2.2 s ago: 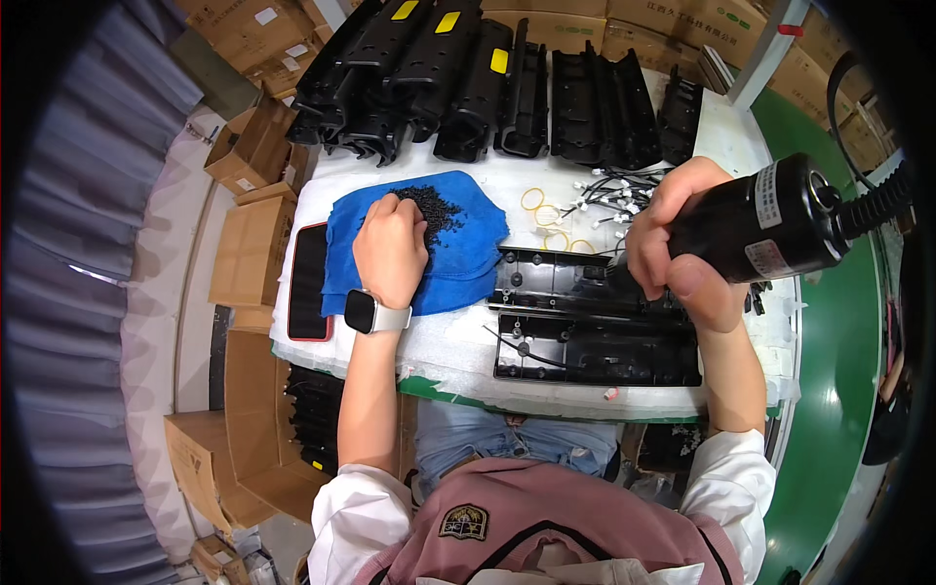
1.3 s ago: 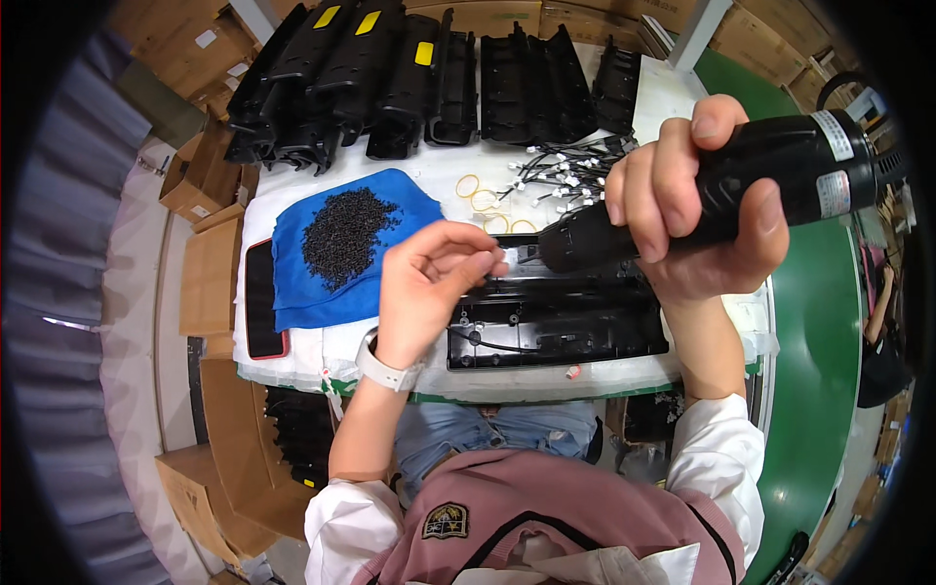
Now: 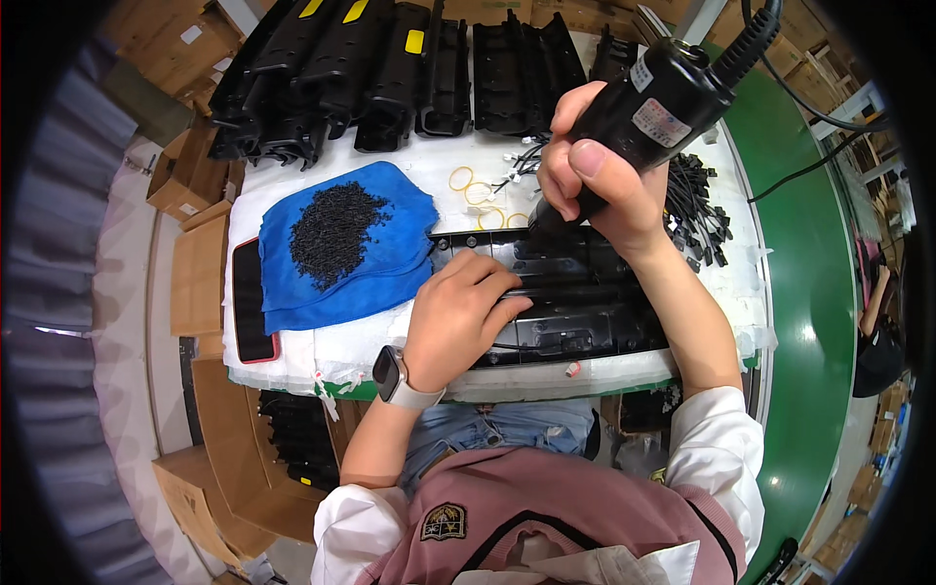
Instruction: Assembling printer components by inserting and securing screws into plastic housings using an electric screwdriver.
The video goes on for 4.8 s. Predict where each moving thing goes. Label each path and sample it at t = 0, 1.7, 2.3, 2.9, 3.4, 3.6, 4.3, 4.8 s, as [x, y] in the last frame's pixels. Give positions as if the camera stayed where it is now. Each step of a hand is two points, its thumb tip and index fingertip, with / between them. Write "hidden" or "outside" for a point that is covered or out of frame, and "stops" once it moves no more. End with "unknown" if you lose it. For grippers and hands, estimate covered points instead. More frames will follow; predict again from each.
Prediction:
black electric screwdriver: [622, 139] hidden [752, 279] stops
black plastic housing: [538, 260] [418, 364] [297, 416] [318, 407] hidden hidden hidden hidden
black plastic housing: [556, 326] [480, 429] [300, 430] [319, 426] hidden hidden hidden hidden
black plastic housing: [553, 70] [553, 70] [553, 70] [553, 70] [553, 70] [553, 70] [563, 67] [578, 45]
black plastic housing: [502, 76] [502, 76] [502, 76] [502, 76] [502, 76] [502, 76] [525, 68] [564, 60]
left hand: [523, 304]/[513, 288] [446, 415]/[413, 392] [313, 431]/[317, 439] [376, 393]/[385, 390] [235, 442]/[248, 440] [224, 557]/[235, 545] outside [405, 466]/[407, 465]
right hand: [571, 145]/[555, 120] [780, 248]/[797, 230] [516, 236]/[518, 221] [456, 271]/[453, 265] [496, 101]/[507, 82] [535, 70]/[571, 63] [560, 61]/[575, 56] [632, 79]/[634, 78]

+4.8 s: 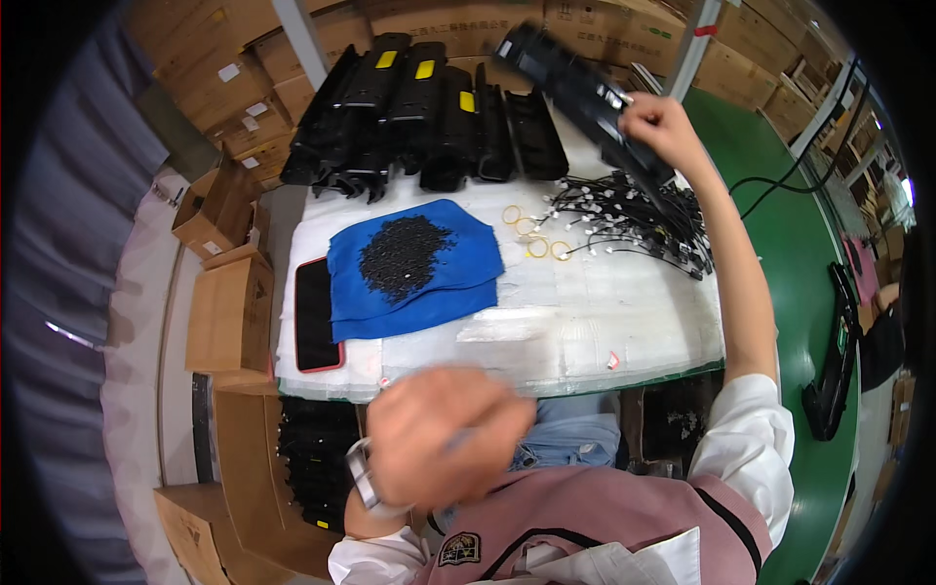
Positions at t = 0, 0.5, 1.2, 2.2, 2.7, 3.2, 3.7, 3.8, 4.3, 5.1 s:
black electric screwdriver: [745, 279] [745, 279] [745, 279] [769, 279] [785, 351] [775, 355] [787, 372] [790, 382] [789, 393] [786, 318]
black plastic housing: [597, 105] [591, 296] [584, 289] stops
black plastic housing: [582, 117] [581, 351] [583, 343] stops
black cable with white connector: hidden hidden hidden hidden hidden hidden hidden [709, 242] [735, 208] [648, 248]
small black screw: hidden hidden hidden hidden [659, 380] [646, 387] [699, 388] [703, 393] [708, 407] hidden
left hand: [506, 415]/[518, 399] [542, 382]/[555, 356] [504, 322]/[509, 304] [490, 277]/[489, 278] [648, 382]/[654, 377] [639, 391]/[643, 382] [681, 278]/[689, 268] [674, 259]/[676, 252] [681, 195]/[702, 192] [570, 275]/[565, 268]
right hand: [633, 128]/[633, 127] [618, 305]/[609, 285] [632, 257]/[625, 252] [780, 261]/[761, 245] [832, 360]/[822, 318] [814, 370]/[804, 330] [826, 381]/[820, 347] [825, 395]/[821, 360] [821, 401]/[816, 371] [830, 345]/[813, 292]

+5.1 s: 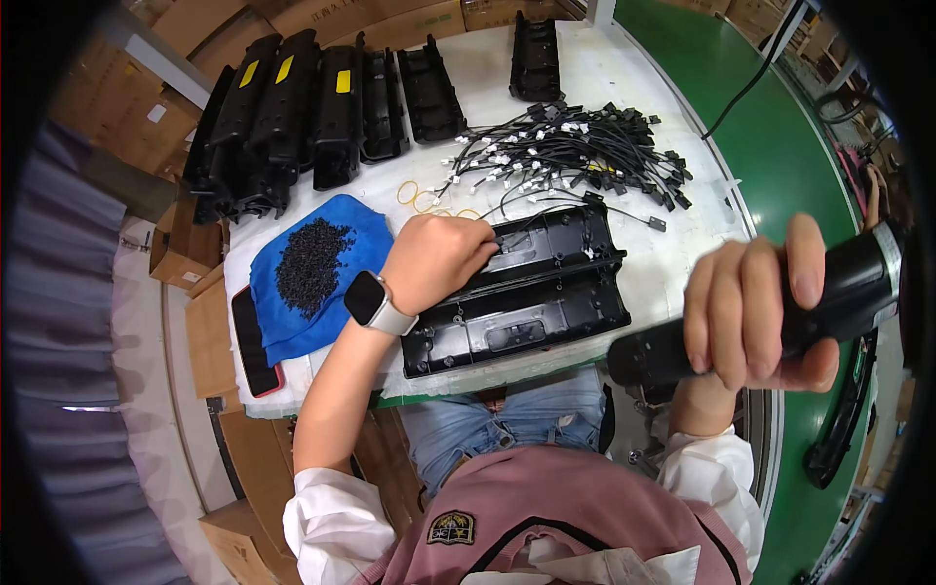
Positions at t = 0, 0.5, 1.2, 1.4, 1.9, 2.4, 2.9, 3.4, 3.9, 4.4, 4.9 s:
black electric screwdriver: [760, 314] [497, 76] [468, 98] [466, 95] [473, 90] [426, 65] [507, 79] [499, 102] [467, 100] [417, 111] [418, 112]
black cable with white connector: [544, 214] [525, 219] [519, 224] [524, 224] [510, 207] hidden hidden hidden hidden hidden hidden
small black screw: hidden hidden hidden hidden hidden hidden [406, 262] [445, 266] [412, 266] hidden hidden
left hand: [487, 247]/[480, 240] [501, 252]/[491, 247] [500, 254]/[490, 250] [501, 253]/[492, 249] [429, 241]/[422, 236] [306, 275]/[298, 277] [386, 258]/[397, 262] [442, 271]/[438, 257] [437, 273]/[424, 247] [309, 262]/[301, 267] [303, 259]/[300, 260]
right hand: [831, 369]/[808, 273] [489, 107]/[476, 88] [451, 154]/[459, 128] [445, 152]/[455, 137] [458, 129]/[453, 104] [422, 165]/[408, 109] [563, 50]/[461, 31] [596, 41]/[465, 29] [521, 54]/[456, 64] [417, 159]/[416, 147] [413, 171]/[422, 160]

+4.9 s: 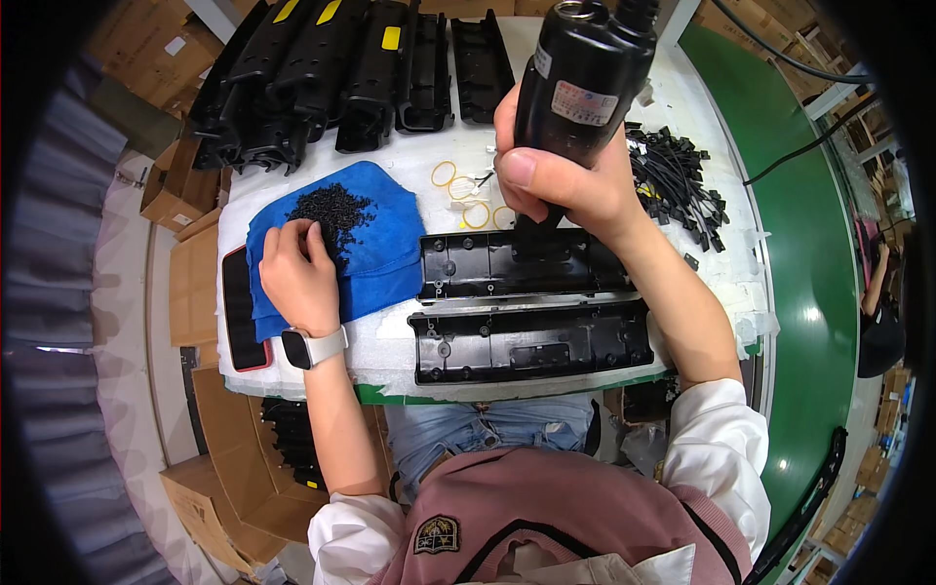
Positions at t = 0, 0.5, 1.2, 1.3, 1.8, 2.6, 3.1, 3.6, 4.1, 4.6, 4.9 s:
black electric screwdriver: [570, 110] [549, 115] [629, 103] [642, 99] [698, 115] [712, 173] [771, 175] [842, 193] [812, 182] [802, 207] [819, 283]
black cable with white connector: hidden hidden hidden hidden hidden hidden hidden [654, 210] [530, 121] [310, 106] [360, 230]
small black screw: hidden hidden hidden hidden [346, 223] [505, 291] [630, 300] [715, 237] hidden hidden hidden
left hand: [314, 225]/[310, 226] [315, 219]/[309, 227] [307, 223]/[306, 218] [303, 220]/[303, 215] [329, 221]/[325, 203] [498, 298]/[495, 279] [522, 231]/[509, 175] [640, 215]/[642, 214] [520, 106]/[517, 91] [246, 218]/[227, 189] [285, 277]/[226, 257]
right hand: [497, 164]/[501, 151] [483, 172]/[494, 162] [554, 159]/[535, 132] [572, 147]/[548, 120] [696, 107]/[621, 69] [803, 139]/[696, 61] [864, 139]/[861, 151] unknown

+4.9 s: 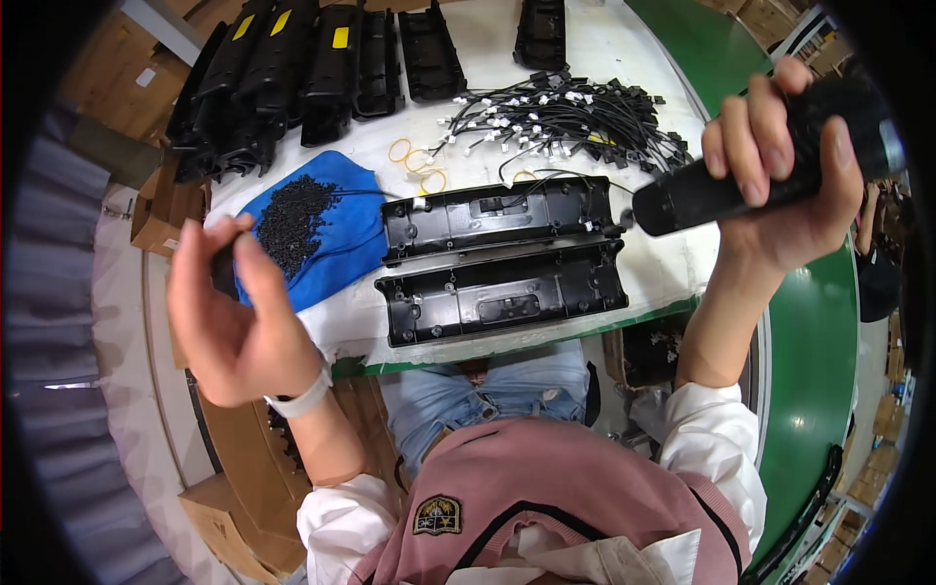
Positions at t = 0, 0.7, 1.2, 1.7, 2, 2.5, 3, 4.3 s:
black electric screwdriver: [768, 165] [719, 317] [661, 374] [629, 383] [607, 370] [646, 422] [614, 472] [670, 362]
black cable with white connector: [322, 197] [436, 275] [425, 286] stops
left hand: [253, 234]/[202, 215] [509, 321]/[517, 307] [496, 329]/[522, 316] [496, 336]/[512, 321] [497, 335]/[513, 323] [463, 306]/[481, 292] [301, 226]/[289, 222] [497, 374]/[506, 356]
right hand: [843, 137]/[780, 64] [781, 376]/[761, 258] [661, 471]/[662, 391] [603, 449]/[601, 395] [567, 438]/[578, 375] [655, 525]/[641, 496] outside [761, 432]/[752, 345]

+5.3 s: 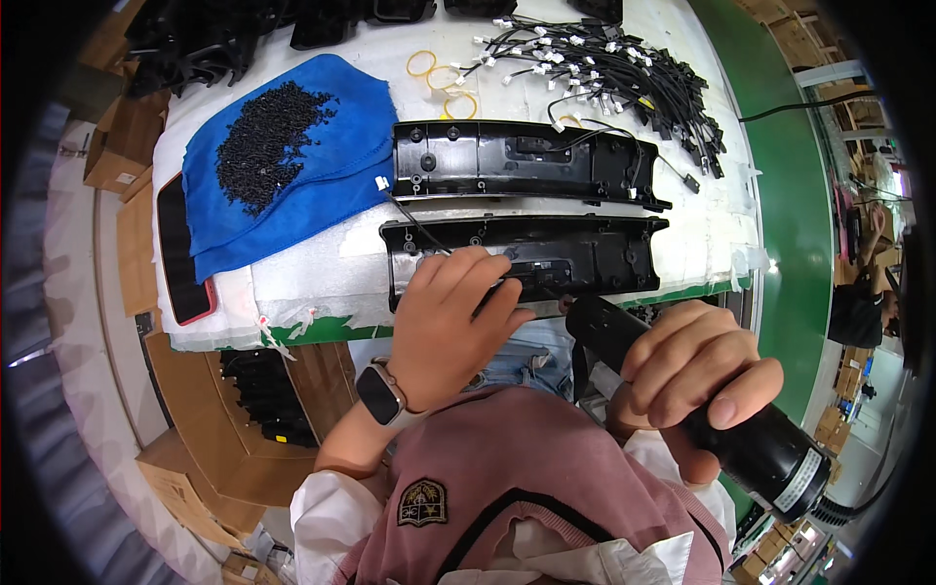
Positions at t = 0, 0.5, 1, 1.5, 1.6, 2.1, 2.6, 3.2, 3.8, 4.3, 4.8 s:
black electric screwdriver: [699, 402] [678, 420] [679, 418] [762, 422] [772, 420] [717, 153] [721, 169] [725, 188] stops
black plastic housing: [524, 161] [524, 161] [524, 161] [524, 161] [524, 161] [541, 200] [519, 184] [277, 359] [278, 337] [260, 348] hidden
black plastic housing: [524, 257] [521, 260] [521, 258] [547, 150] [556, 147] [550, 242] [497, 308] [278, 378] [280, 357] [263, 374] hidden
black cable with white connector: [431, 237] [431, 237] [431, 253] [417, 145] [424, 125] hidden hidden hidden hidden hidden hidden
left hand: [517, 315]/[517, 285] [500, 307]/[514, 287] [509, 302]/[517, 289] [522, 220]/[523, 193] [526, 219]/[527, 183] [510, 230]/[523, 162] [438, 255]/[390, 218] [285, 378]/[292, 376] [281, 336]/[285, 333] [253, 334]/[251, 329] [215, 338]/[207, 334]
right hand: [685, 491]/[721, 412] [638, 489]/[641, 428] [606, 485]/[635, 400] [777, 509]/[794, 460] [764, 495]/[797, 442] [706, 173]/[733, 151] [732, 139]/[758, 124] [300, 295]/[274, 279] [298, 303]/[281, 286] [286, 322]/[261, 311] outside

